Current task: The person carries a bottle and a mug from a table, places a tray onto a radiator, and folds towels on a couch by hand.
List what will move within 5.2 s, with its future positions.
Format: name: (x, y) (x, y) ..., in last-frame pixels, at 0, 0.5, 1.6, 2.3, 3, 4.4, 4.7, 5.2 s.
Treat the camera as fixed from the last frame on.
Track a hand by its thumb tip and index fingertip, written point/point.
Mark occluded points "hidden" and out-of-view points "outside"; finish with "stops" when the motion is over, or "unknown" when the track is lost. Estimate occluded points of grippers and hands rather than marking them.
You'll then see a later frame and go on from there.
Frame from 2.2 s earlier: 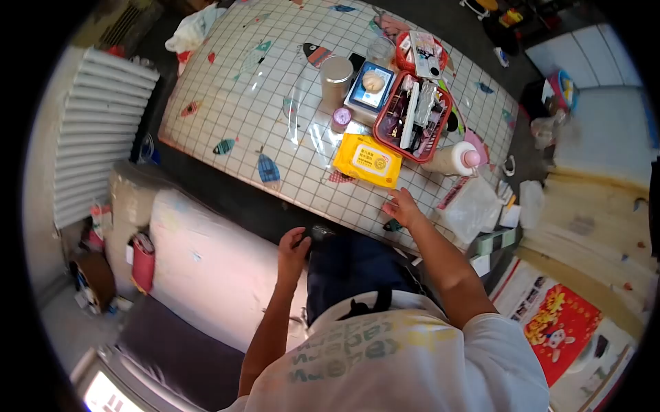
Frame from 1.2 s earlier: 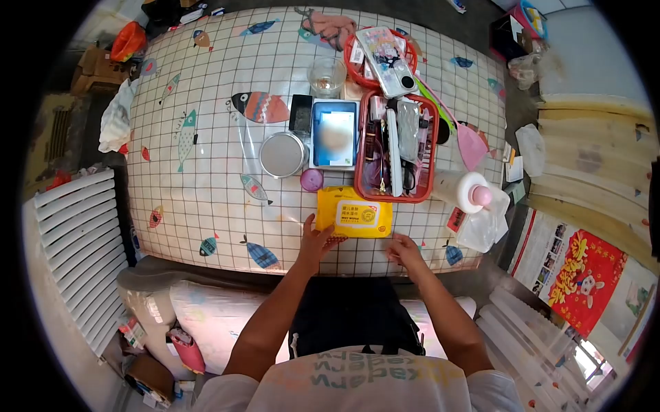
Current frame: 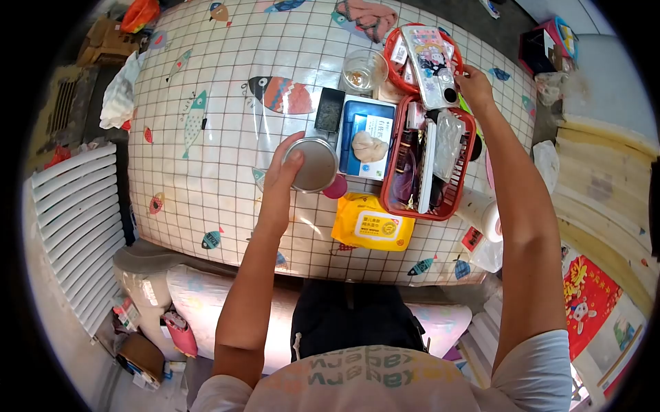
white bottle with pink cap: (483, 214) (483, 214) (489, 241) (420, 376) (485, 385) (404, 376) (397, 372) (398, 360)
clear plastic tray: (487, 252) (487, 252) (487, 252) (487, 252) (487, 252) (475, 223) (468, 224) (469, 223)
pink and green fly swatters: (465, 105) (465, 105) (465, 105) (465, 105) (465, 105) (465, 105) (465, 105) (485, 135)
left hand: (296, 149)/(304, 138) (253, 166)/(256, 145) (321, 285)/(314, 266) (410, 402)/(431, 367) (483, 405)/(505, 390) (429, 395)/(425, 378) (424, 390)/(420, 373) (426, 367)/(417, 346)
right hand: (452, 75)/(456, 67) (536, 175)/(536, 150) (492, 269)/(520, 241) outside/(487, 388) outside/(524, 404) (469, 253)/(468, 254) (467, 252)/(454, 254) (516, 200)/(514, 194)

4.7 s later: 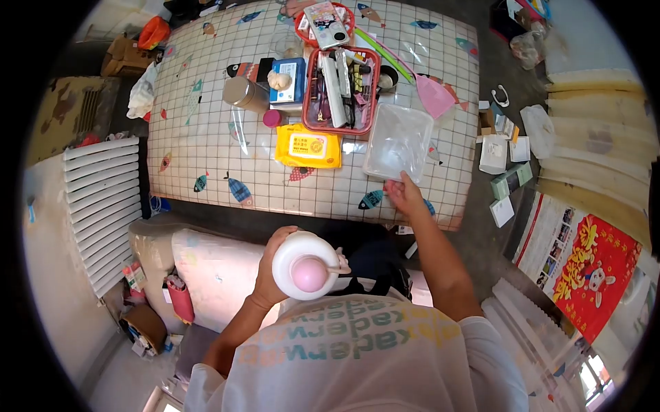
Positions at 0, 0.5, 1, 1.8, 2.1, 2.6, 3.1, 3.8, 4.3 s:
white bottle with pink cap: (305, 266) (315, 253) (333, 255) (293, 291) (238, 280) (265, 262) (482, 271) (562, 234) (581, 131)
steel mug: (387, 78) (387, 78) (394, 80) (425, 173) (398, 211) (436, 283) (500, 317) (534, 315) (600, 209)
left hand: (317, 275)/(299, 236) (327, 255)/(311, 221) (340, 256)/(319, 235) (319, 303)/(284, 277) (263, 291)/(240, 266) (286, 280)/(276, 252) (475, 295)/(483, 270) (550, 264)/(560, 223) (584, 162)/(579, 135)
right hand: (404, 170)/(394, 176) (427, 101)/(429, 100) (400, 85)/(407, 86) (439, 176)/(436, 176) (411, 213)/(409, 210) (438, 292)/(439, 284) (495, 324)/(495, 321) (530, 322)/(529, 321) (596, 221)/(596, 222)

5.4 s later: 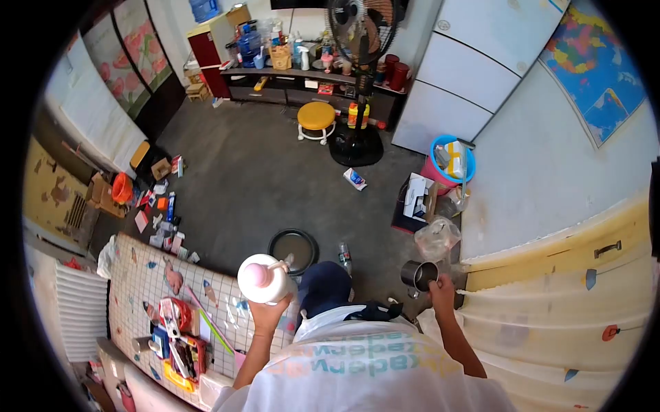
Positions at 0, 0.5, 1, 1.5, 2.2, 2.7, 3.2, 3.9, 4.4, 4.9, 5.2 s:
white bottle with pink cap: (264, 279) (274, 193) (236, 106) (233, 54) (238, 44) (229, 52) (233, 54) (237, 53) (237, 53) (237, 53) hidden
steel mug: (419, 275) (417, 233) (341, 126) (292, 70) (297, 61) (289, 65) (294, 69) (312, 70) (316, 64) (316, 64) hidden
left hand: (291, 297)/(273, 277) (297, 214)/(283, 201) (250, 116)/(242, 112) (244, 59)/(237, 57) (244, 47)/(239, 46) (235, 54)/(230, 56) (239, 57)/(229, 58) (238, 67)/(232, 66) (246, 83)/(247, 84) (238, 72)/(241, 75) (237, 65)/(241, 67)
right hand: (431, 282)/(432, 281) (428, 240)/(429, 240) (346, 129)/(347, 130) (298, 68)/(299, 70) (300, 61)/(301, 63) (293, 65)/(292, 66) (297, 69)/(297, 70) (313, 72)/(313, 73) (316, 64)/(318, 67) (262, 103)/(261, 106) (230, 102)/(232, 106)

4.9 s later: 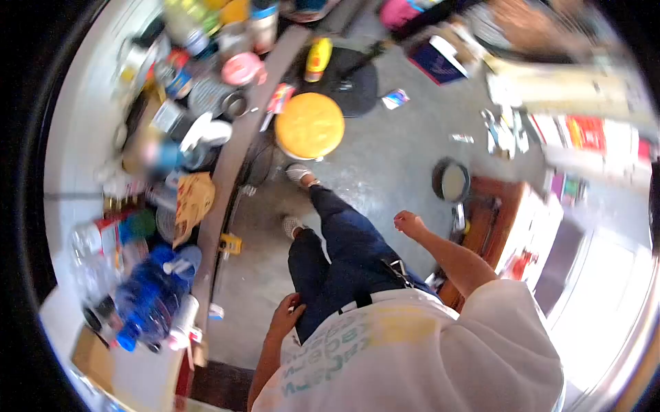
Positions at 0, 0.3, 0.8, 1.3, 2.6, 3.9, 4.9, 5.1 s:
pink and green fly swatters: hidden hidden (527, 238) (527, 238) (527, 238) (527, 241) (536, 209) (530, 198)
pink and grey rag: (499, 280) (499, 280) (499, 280) (499, 280) (493, 310) (498, 285) (507, 256) (521, 231)
left hand: (304, 306)/(298, 295) (300, 319)/(294, 306) (434, 275)/(431, 266) (502, 235)/(501, 231) (527, 268)/(526, 262) (525, 258)/(524, 251) (528, 223)/(528, 222) (521, 215)/(520, 215)
right hand: (395, 222)/(394, 222) (425, 280)/(424, 273) (441, 327)/(440, 325) (482, 304)/(480, 303) (495, 309)/(496, 311) (502, 285)/(502, 287) (511, 259)/(512, 258) (524, 236)/(526, 235)

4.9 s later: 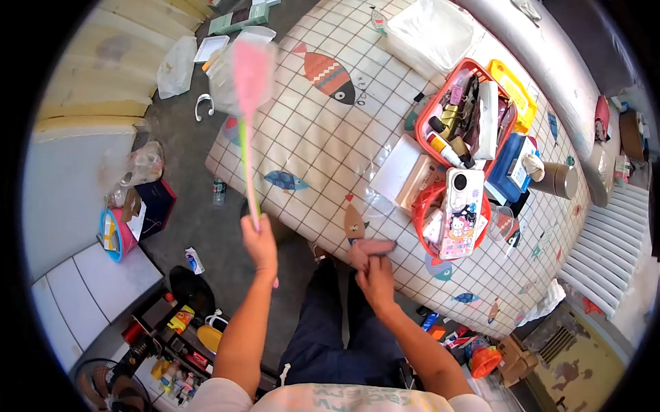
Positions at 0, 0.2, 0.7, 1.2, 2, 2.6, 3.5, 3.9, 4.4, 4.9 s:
pink and green fly swatters: (246, 144) (218, 179) (212, 213) (206, 208) (181, 174) (274, 116) (291, 134) stops
pink and grey rag: (369, 251) (319, 184) (352, 97) (368, 93) (281, 195) (314, 216) (489, 292) (500, 299) (479, 280) (479, 280)
left hand: (264, 217)/(259, 222) (242, 246)/(240, 252) (236, 279)/(236, 283) (234, 273)/(234, 278) (214, 224)/(214, 232) (277, 156)/(276, 167) (395, 282)/(394, 275) (391, 325)/(391, 319) (309, 374)/(308, 371) (313, 395)/(314, 393)
right hand: (364, 271)/(370, 259) (322, 198)/(325, 187) (352, 118)/(348, 107) (367, 114)/(366, 106) (277, 187)/(271, 196) (329, 233)/(323, 218) (496, 307)/(497, 299) (510, 320)/(517, 316) (444, 362)/(445, 356) (371, 403)/(372, 399)

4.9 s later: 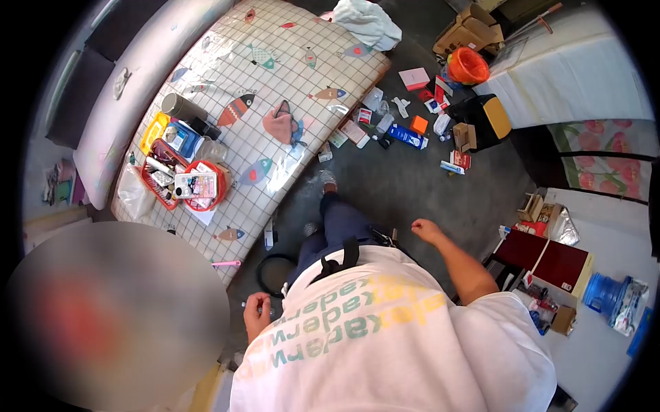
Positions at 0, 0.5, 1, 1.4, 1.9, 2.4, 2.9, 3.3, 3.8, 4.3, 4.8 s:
left hand: (266, 300)/(266, 298) (312, 286)/(313, 294) (393, 254)/(393, 275) (420, 303)/(426, 308) (398, 366)/(405, 367) (377, 386)/(386, 386) (357, 384)/(367, 385) (373, 380)/(382, 377) (352, 376)/(353, 381) (364, 313)/(361, 321) (454, 195)/(452, 194)
right hand: (412, 230)/(413, 225) (430, 204)/(429, 201) (451, 154)/(457, 155) (390, 135)/(392, 137) (384, 176)/(385, 174) (336, 256)/(335, 252) (294, 219)/(296, 216) (273, 256)/(274, 256) (321, 231)/(327, 230) (482, 234)/(482, 235) (505, 170)/(503, 170)

